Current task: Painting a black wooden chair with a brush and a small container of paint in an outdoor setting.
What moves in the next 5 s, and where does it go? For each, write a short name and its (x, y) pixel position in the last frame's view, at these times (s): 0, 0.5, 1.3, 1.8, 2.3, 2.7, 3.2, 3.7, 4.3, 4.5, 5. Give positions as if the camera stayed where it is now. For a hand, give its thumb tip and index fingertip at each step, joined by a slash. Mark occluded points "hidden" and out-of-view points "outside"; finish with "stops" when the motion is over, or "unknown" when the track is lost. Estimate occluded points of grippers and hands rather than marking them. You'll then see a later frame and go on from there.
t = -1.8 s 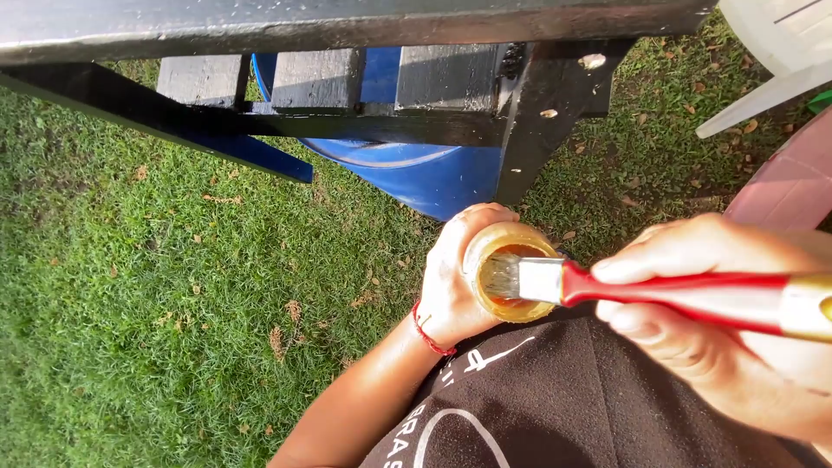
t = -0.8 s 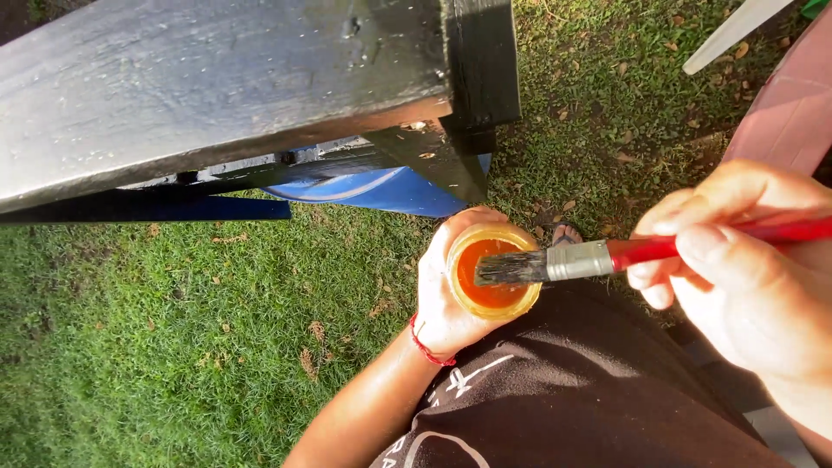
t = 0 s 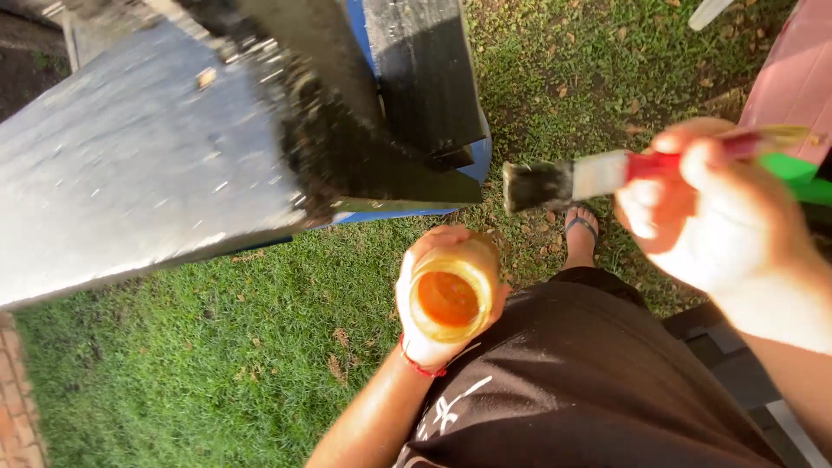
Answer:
red-handled paintbrush: (657, 165) (520, 179) (533, 176) (508, 179) (526, 169) (528, 169) (533, 181) (512, 177) (509, 204) (540, 184) (538, 169)
glass jar of amber varnish: (454, 286) (406, 310) (388, 323) (389, 319) (400, 302) stops
left hand: (504, 292)/(451, 239) (453, 303)/(404, 265) (428, 331)/(379, 280) (423, 335)/(371, 293) (431, 317)/(378, 285) (435, 315)/(382, 283) stops
right hand: (695, 166)/(667, 154) (520, 172)/(513, 176) (538, 167)/(533, 173) (509, 172)/(498, 178) (521, 165)/(515, 171) (520, 172)/(512, 169) (531, 176)/(523, 178) (506, 171)/(501, 179) (510, 200)/(502, 198) (535, 180)/(526, 182) (542, 159)/(539, 167)

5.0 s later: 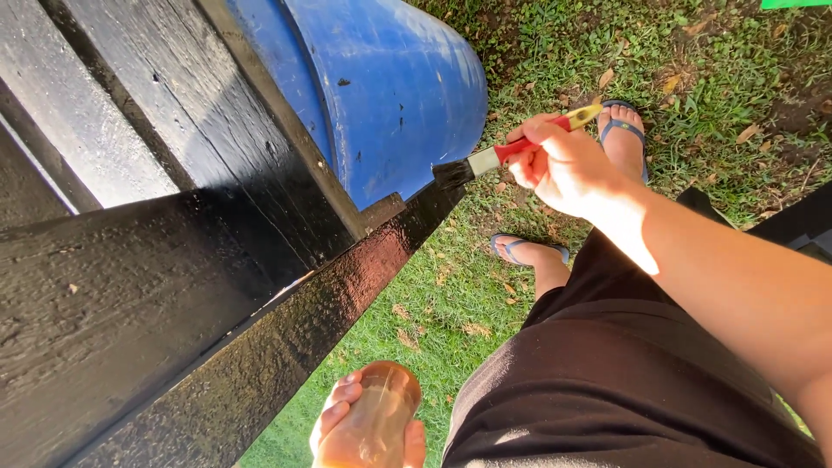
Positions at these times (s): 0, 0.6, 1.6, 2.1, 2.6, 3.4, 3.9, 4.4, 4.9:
red-handled paintbrush: (517, 147) (502, 167) (457, 228) (514, 191) (521, 276) (470, 213) (461, 218) (520, 154) (512, 163)
glass jar of amber varnish: (372, 419) (366, 422) (359, 450) (356, 451) (350, 464) (342, 462) outside stops
left hand: (415, 423)/(343, 400) (411, 423)/(338, 408) (410, 448)/(331, 414) (406, 450)/(322, 412) (400, 459)/(319, 424) (387, 458)/(306, 435) outside/(306, 445) outside outside/(313, 467)
right hand: (520, 130)/(519, 145) (502, 153)/(501, 161) (470, 214)/(462, 222) (500, 190)/(487, 194) (518, 277)/(497, 272) (461, 219)/(448, 215) (452, 209)/(445, 213) (508, 154)/(506, 152) (511, 150)/(522, 163)

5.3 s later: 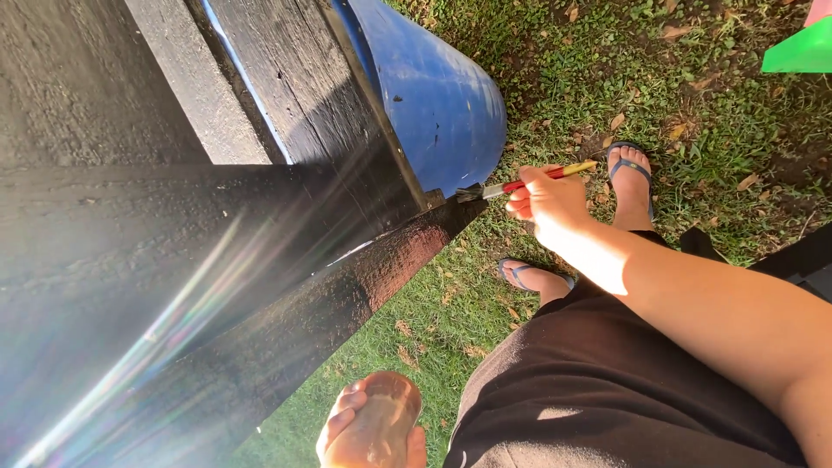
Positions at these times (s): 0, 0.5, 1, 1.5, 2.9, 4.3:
red-handled paintbrush: (526, 182) (538, 176) (538, 173) (537, 177) (509, 207) (523, 258)
glass jar of amber varnish: (376, 423) (372, 418) (370, 413) (373, 412) (374, 418) outside
left hand: (417, 422)/(347, 410) (412, 418)/(343, 408) (411, 416)/(342, 403) (409, 419)/(343, 403) (414, 421)/(346, 405) (414, 450)/(341, 431)
right hand: (518, 167)/(520, 180) (527, 152)/(538, 172) (520, 156)/(538, 171) (523, 157)/(538, 176) (506, 201)/(497, 206) (519, 274)/(503, 255)

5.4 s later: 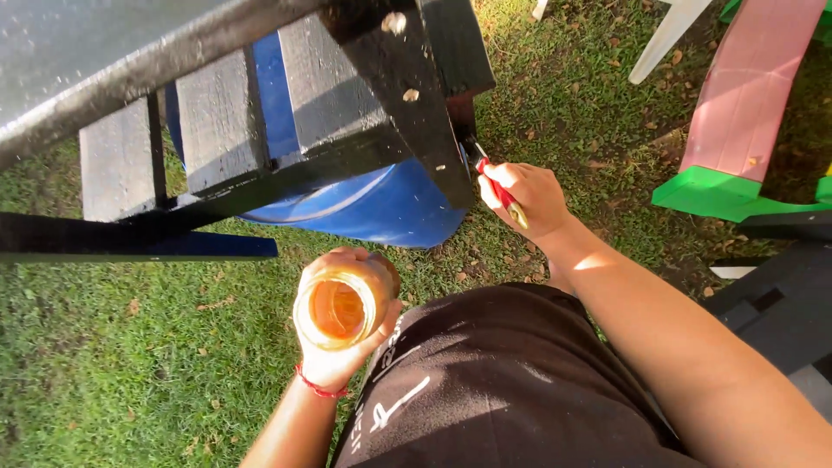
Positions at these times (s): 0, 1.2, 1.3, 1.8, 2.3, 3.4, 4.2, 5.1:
red-handled paintbrush: (494, 182) (503, 166) (502, 170) (500, 166) (490, 171) (500, 168) (530, 174) (548, 145)
glass jar of amber varnish: (346, 299) (321, 329) (323, 331) (323, 340) (317, 348) (322, 362) (329, 352) (319, 347)
left hand: (399, 306)/(353, 265) (369, 338)/(324, 288) (371, 339)/(325, 289) (374, 345)/(328, 298) (369, 354)/(317, 304) (374, 360)/(320, 313) (384, 353)/(329, 303) (372, 350)/(316, 298)
right hand: (489, 182)/(490, 175) (489, 159)/(483, 149) (490, 163)/(483, 155) (492, 165)/(483, 154) (486, 172)/(474, 163) (498, 181)/(485, 169) (524, 179)/(513, 172) (524, 145)/(523, 138)

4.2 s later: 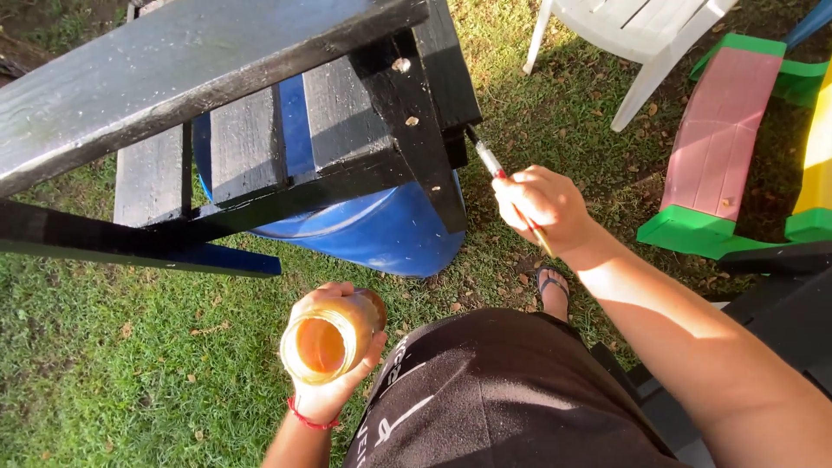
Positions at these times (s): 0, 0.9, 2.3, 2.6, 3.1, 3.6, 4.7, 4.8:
red-handled paintbrush: (510, 190) (525, 167) (519, 179) (542, 154) (555, 166) (536, 190) (529, 168) (529, 186)
glass jar of amber varnish: (331, 335) (322, 331) (324, 320) (324, 317) (326, 313) (322, 312) (316, 307) (316, 303)
left hand: (380, 340)/(334, 292) (369, 336)/(322, 288) (372, 321)/(320, 274) (372, 319)/(322, 274) (373, 317)/(326, 270) (370, 316)/(324, 268) (367, 310)/(325, 261) (366, 306)/(322, 259)
right hand: (505, 194)/(495, 189) (505, 167)/(505, 162) (514, 175)/(522, 183) (523, 160)/(521, 156) (541, 167)/(540, 166) (526, 185)/(530, 189) (519, 171)/(512, 175) (519, 186)/(511, 187)

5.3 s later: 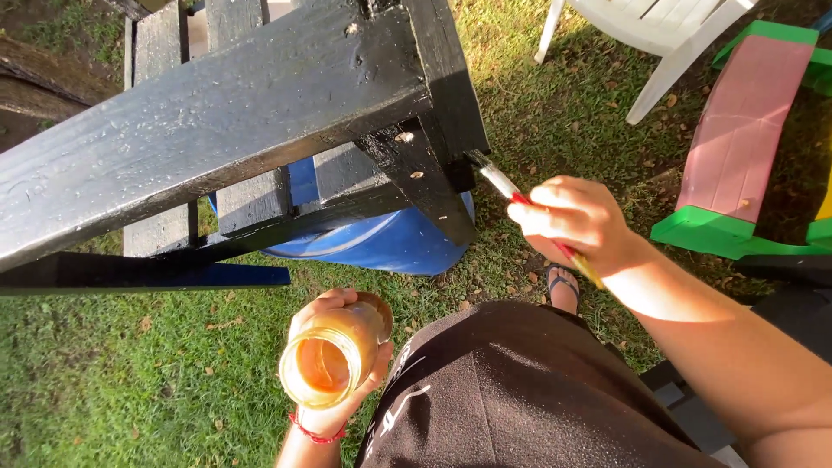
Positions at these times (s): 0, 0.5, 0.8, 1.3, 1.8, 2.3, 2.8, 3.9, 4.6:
red-handled paintbrush: (533, 217) (493, 229) (499, 233) (552, 223) (600, 166) (640, 96) (658, 98) (648, 114) (702, 173)
glass jar of amber varnish: (335, 351) (349, 359) (362, 352) (397, 351) (448, 332) (514, 309) (508, 318) (453, 327) (362, 376)
left hand: (386, 351)/(336, 302) (402, 353)/(353, 307) (415, 346)/(363, 302) (449, 342)/(392, 301) (498, 315)/(430, 280) (559, 285)/(483, 256) (557, 292)/(475, 264) (498, 332)/(442, 278) (407, 378)/(365, 325)
right hand: (526, 238)/(511, 215) (491, 230)/(486, 230) (506, 237)/(493, 237) (554, 231)/(534, 219) (593, 179)/(577, 170) (629, 110)/(619, 99) (646, 111)/(634, 102) (645, 109)/(641, 106) (689, 176)/(685, 164)

